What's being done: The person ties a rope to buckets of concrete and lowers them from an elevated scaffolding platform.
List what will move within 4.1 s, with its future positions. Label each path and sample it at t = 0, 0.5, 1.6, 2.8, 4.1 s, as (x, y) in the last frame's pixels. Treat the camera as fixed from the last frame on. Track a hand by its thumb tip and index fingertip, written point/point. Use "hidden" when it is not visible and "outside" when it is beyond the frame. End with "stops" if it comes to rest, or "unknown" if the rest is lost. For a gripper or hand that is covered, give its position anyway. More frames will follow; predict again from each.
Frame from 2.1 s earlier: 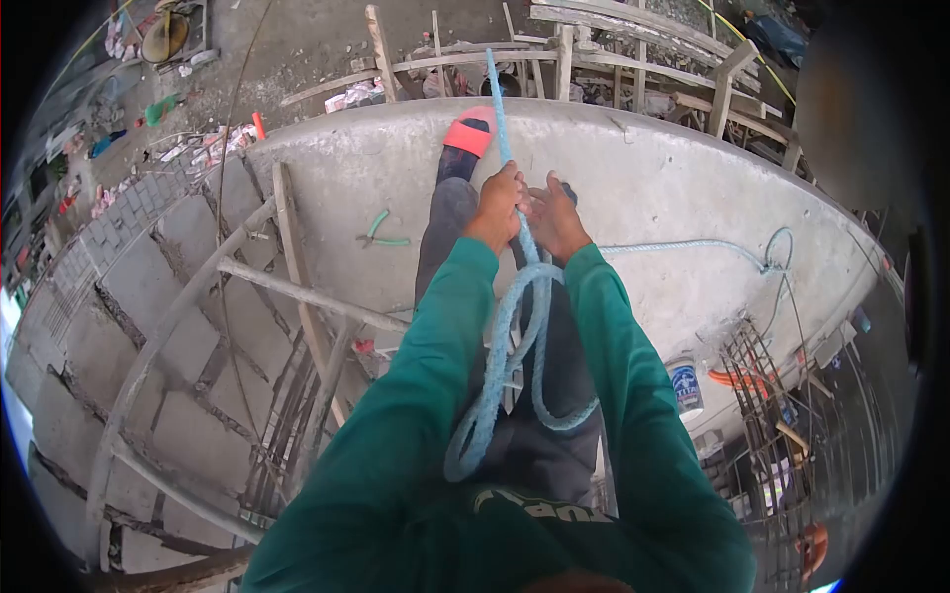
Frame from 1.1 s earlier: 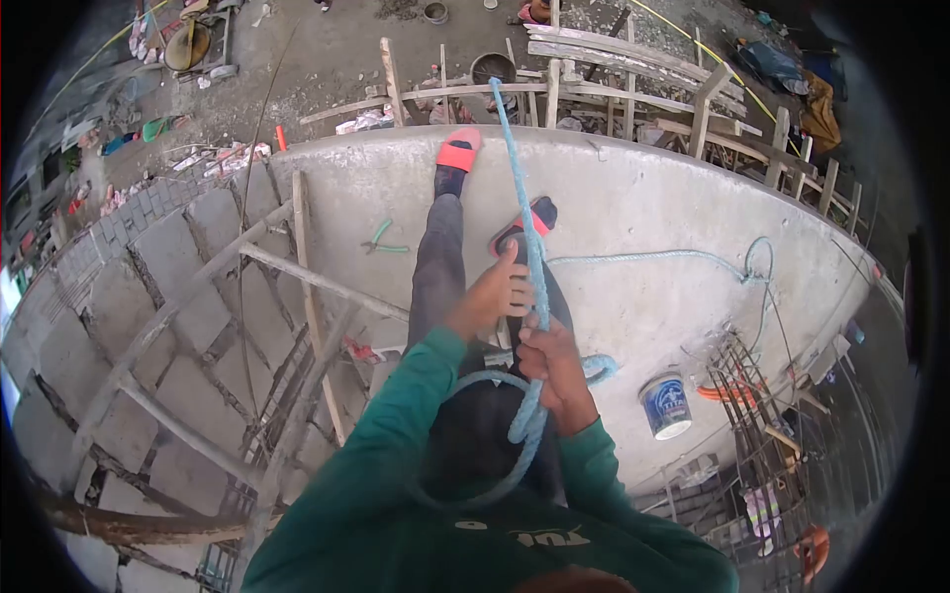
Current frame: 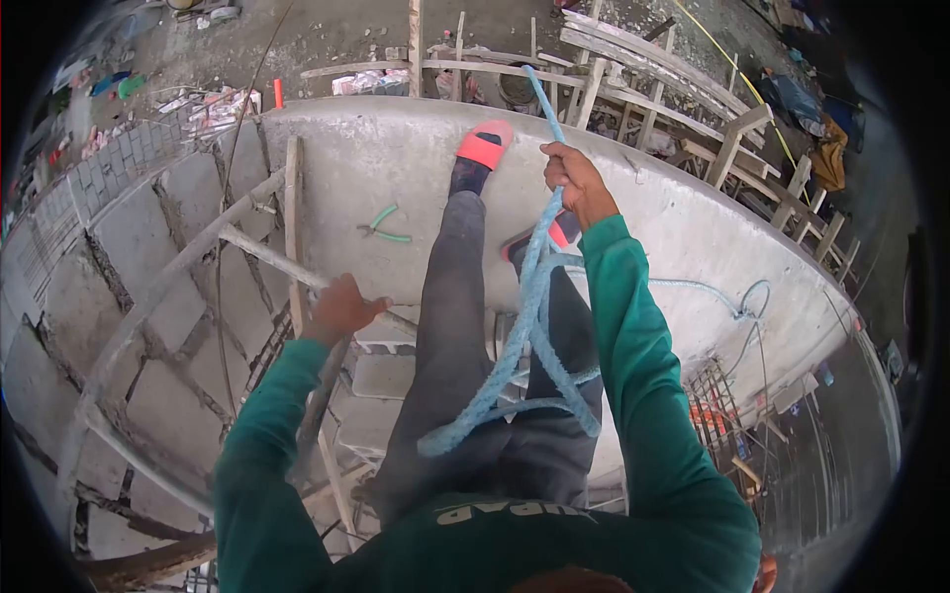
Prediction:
light blue rope with metal hook: (546, 222) (557, 167) (619, 465) (570, 235) (571, 111)
bucket of wet concrete: (517, 86) (489, 67) (553, 104) (537, 69) (486, 28)
left hand: (386, 302)/(347, 289) (346, 367)/(340, 373) (614, 273)/(640, 301) (360, 378)/(336, 356) (347, 370)/(342, 375)
right hand: (542, 144)/(560, 150) (551, 82)/(568, 84) outside (575, 161)/(590, 166) (560, 10)/(577, 8)

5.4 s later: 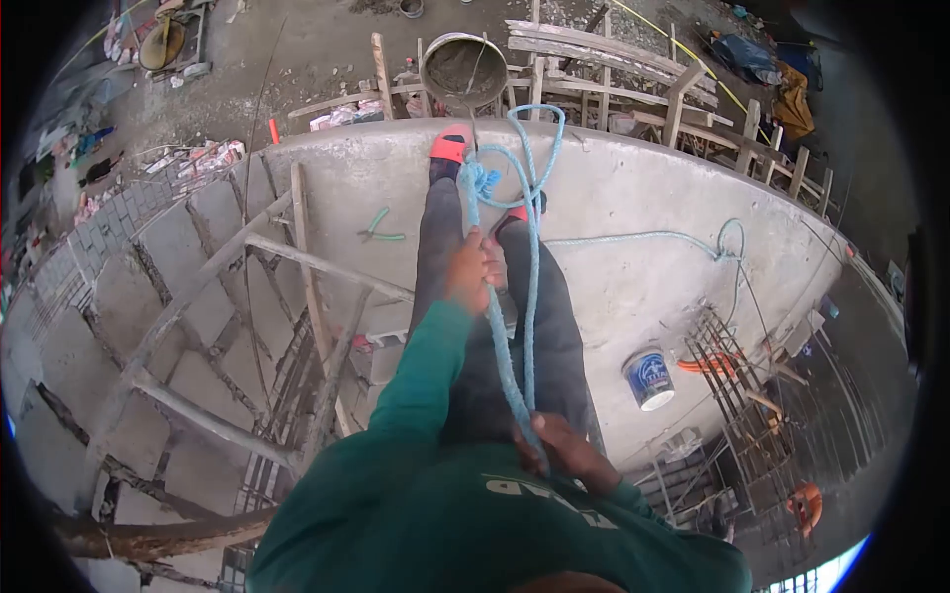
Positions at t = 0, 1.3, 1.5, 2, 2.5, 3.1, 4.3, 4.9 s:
light blue rope with metal hook: (494, 304) (703, 561) (687, 558) (671, 490) (636, 422) (652, 449) (694, 460) (801, 501)
bucket of wet concrete: (463, 71) (667, 294) (668, 351) (649, 367) (632, 336) stops
left hand: (476, 227)/(487, 243) outside outside/(637, 591) (663, 512)/(660, 497) (657, 439)/(653, 424) (662, 480)/(662, 462) (697, 483)/(692, 470) (789, 541)/(782, 526)
right hand: (538, 420)/(524, 440) (698, 575)/(697, 568) (682, 565)/(680, 564) (692, 470)/(692, 473) (620, 424)/(622, 427) (643, 453)/(649, 452) (681, 457)/(682, 460) (727, 531)/(700, 527)

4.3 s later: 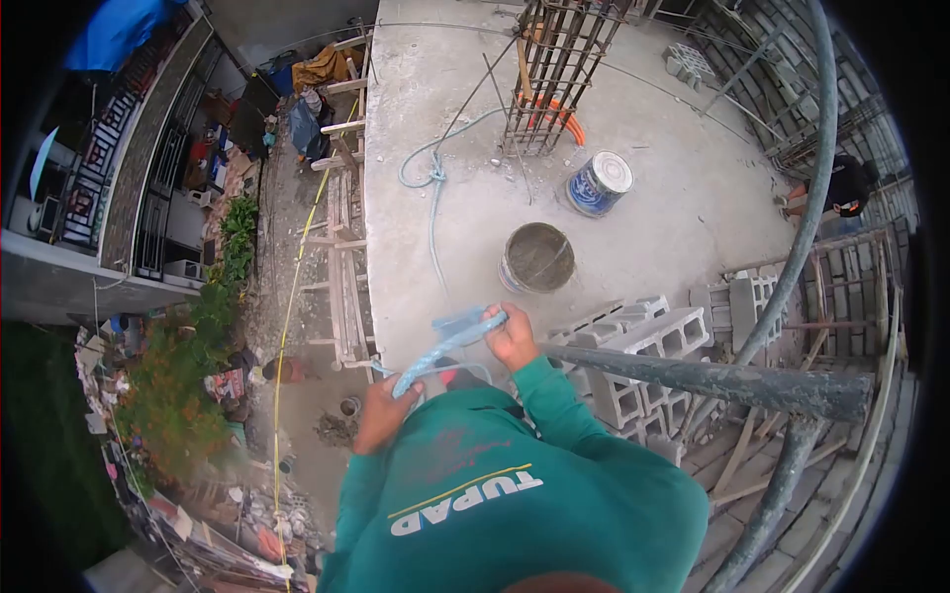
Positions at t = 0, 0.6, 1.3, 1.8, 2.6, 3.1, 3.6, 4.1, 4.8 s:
light blue rope with metal hook: (448, 345) (283, 377) (332, 457) (346, 479) (324, 489) (326, 511) (317, 486) (342, 490) (375, 493)
left hand: (417, 388)/(416, 390) (277, 417)/(294, 406) (251, 484)/(264, 474) (349, 479)/(367, 470) (280, 508)/(285, 496) (309, 514)/(319, 508) (246, 495)/(249, 493) unknown
right hand: (505, 300)/(502, 304) (352, 436)/(361, 462) (446, 429)/(461, 420) (340, 470)/(354, 478) (374, 485)/(385, 483) (324, 494)/(346, 509) (413, 466)/(421, 454) unknown

